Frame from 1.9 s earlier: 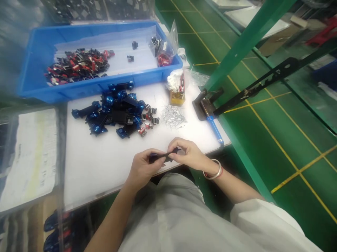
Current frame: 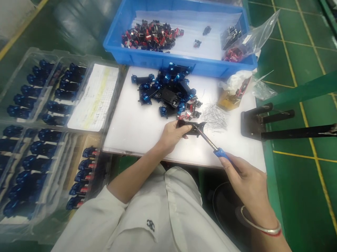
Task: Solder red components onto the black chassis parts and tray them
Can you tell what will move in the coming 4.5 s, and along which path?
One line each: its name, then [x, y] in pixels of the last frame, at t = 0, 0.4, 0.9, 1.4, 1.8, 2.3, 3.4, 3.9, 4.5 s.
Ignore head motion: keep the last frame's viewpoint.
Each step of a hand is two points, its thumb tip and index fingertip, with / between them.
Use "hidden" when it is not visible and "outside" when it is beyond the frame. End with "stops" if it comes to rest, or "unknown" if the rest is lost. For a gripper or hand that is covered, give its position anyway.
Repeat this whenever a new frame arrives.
blue-handled soldering iron: [218, 151] [217, 151] [234, 148] [229, 129] [238, 132] [227, 133] [205, 132] [204, 133] [213, 135]
black and blue chassis: [191, 127] [191, 128] [191, 127] [200, 141] [204, 141] [192, 135] [172, 141] [173, 136] [178, 135]
left hand: [192, 127]/[190, 128] [192, 127]/[190, 128] [191, 126]/[190, 126] [195, 145]/[200, 145] [196, 151]/[205, 140] [193, 138]/[186, 125] [169, 137]/[166, 126] [168, 132]/[164, 130] [173, 134]/[173, 127]
right hand: [223, 158]/[218, 154] [223, 159]/[218, 153] [235, 156]/[231, 155] [218, 133]/[212, 135] [218, 136]/[215, 133] [209, 138]/[209, 136] [201, 139]/[201, 141] [199, 137]/[201, 140] [202, 139]/[204, 138]

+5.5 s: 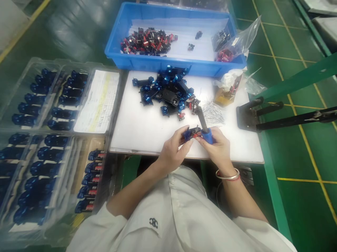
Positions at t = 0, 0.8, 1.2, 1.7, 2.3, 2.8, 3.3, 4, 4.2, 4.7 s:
blue-handled soldering iron: [206, 133] [200, 130] [197, 129] [205, 126] [210, 120] [208, 117] [219, 144] [212, 147] [213, 147] [218, 148]
black and blue chassis: [192, 134] [187, 138] [187, 139] [184, 128] [189, 129] [188, 127] [184, 120] stops
left hand: [192, 142]/[190, 128] [190, 144]/[185, 134] [189, 143]/[189, 138] [187, 130]/[185, 128] [190, 129]/[187, 126] [188, 127]/[187, 120] [185, 122]/[184, 114] stops
right hand: [196, 136]/[197, 135] [192, 140]/[191, 139] [191, 139]/[190, 142] [197, 134]/[193, 131] [199, 127]/[203, 132] [201, 123]/[201, 126] [223, 150]/[217, 148] [217, 153]/[210, 150] [217, 152]/[210, 152] [222, 152]/[216, 157]

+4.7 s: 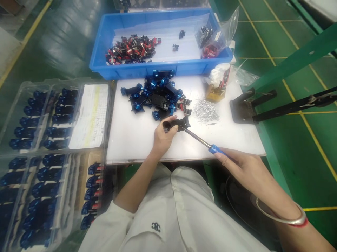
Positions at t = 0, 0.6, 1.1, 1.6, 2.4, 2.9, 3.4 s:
blue-handled soldering iron: [212, 148] [210, 146] [210, 146] [213, 124] [195, 116] [195, 116] [201, 121]
black and blue chassis: [176, 125] [176, 125] [177, 125] [178, 127] [188, 140] [186, 142] [178, 129]
left hand: [176, 126]/[175, 118] [176, 127]/[175, 117] [176, 127]/[176, 118] [177, 130]/[176, 119] [175, 142]/[195, 132] [172, 142]/[190, 135] [170, 135]/[167, 125]
right hand: [216, 153]/[212, 158] [213, 151]/[209, 151] [213, 150]/[211, 154] [214, 129]/[210, 136] [190, 123]/[185, 124] [189, 122]/[186, 123] [191, 127]/[190, 125]

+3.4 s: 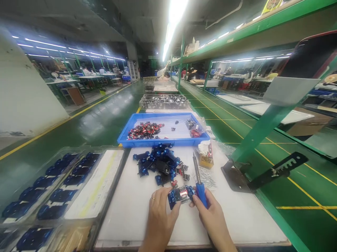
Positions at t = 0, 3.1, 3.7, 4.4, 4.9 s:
blue-handled soldering iron: [200, 188] hidden hidden hidden [208, 201]
paper sheet with yellow stripe: [99, 183] [101, 183] [90, 213] outside outside
left hand: [175, 201]/[172, 190] [73, 212]/[74, 213] outside outside outside

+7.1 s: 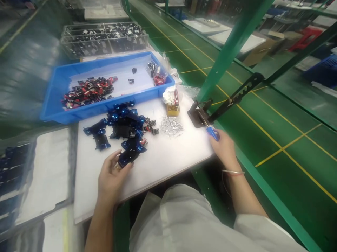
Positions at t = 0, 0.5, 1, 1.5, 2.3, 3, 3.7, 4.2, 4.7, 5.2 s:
black and blue chassis: [130, 154] [159, 153] [159, 153] [158, 154] [156, 155] [161, 163] [161, 164] [161, 162] [160, 158] [154, 151]
thin metal pin: hidden hidden [178, 137] [178, 135] [162, 158] [166, 162] [163, 163] [163, 163] [164, 160] [158, 155]
left hand: [132, 162]/[120, 150] [156, 156]/[151, 145] [157, 157]/[153, 146] [155, 158]/[151, 146] [157, 162]/[159, 158] [158, 164]/[159, 165] [159, 165]/[161, 167] [159, 164]/[160, 166] [157, 162]/[160, 162] [153, 157]/[148, 146]
right hand: [210, 136]/[211, 131] [186, 136]/[184, 137] [179, 136]/[180, 139] [180, 138]/[178, 142] [164, 158]/[164, 157] [174, 164]/[171, 160] [170, 166]/[166, 167] [170, 161]/[168, 164] [169, 157]/[168, 162] [167, 157]/[162, 156]

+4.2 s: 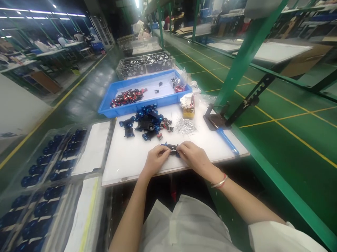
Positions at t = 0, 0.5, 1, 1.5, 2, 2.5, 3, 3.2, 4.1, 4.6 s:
black and blue chassis: [171, 149] [171, 146] [167, 139] [164, 138] [166, 138] [167, 138] [166, 139] [166, 139] [167, 142] [166, 144]
thin metal pin: [173, 150] [174, 147] [169, 141] [165, 142] [165, 143] [165, 142] [164, 143] [164, 144] [165, 146] [167, 146]
left hand: [169, 150]/[170, 154] [168, 150]/[171, 150] [165, 144]/[163, 136] [162, 144]/[160, 133] [162, 147]/[160, 132] [161, 149]/[160, 132] [161, 149]/[160, 134] [162, 149]/[160, 134] [164, 151]/[162, 137] [166, 148]/[163, 140]
right hand: [179, 150]/[177, 153] [178, 145]/[177, 150] [176, 143]/[172, 142] [174, 142]/[167, 141] [174, 142]/[167, 143] [173, 144]/[165, 145] [173, 144]/[165, 146] [173, 146]/[163, 145] [173, 146]/[169, 149] [172, 147]/[171, 149]

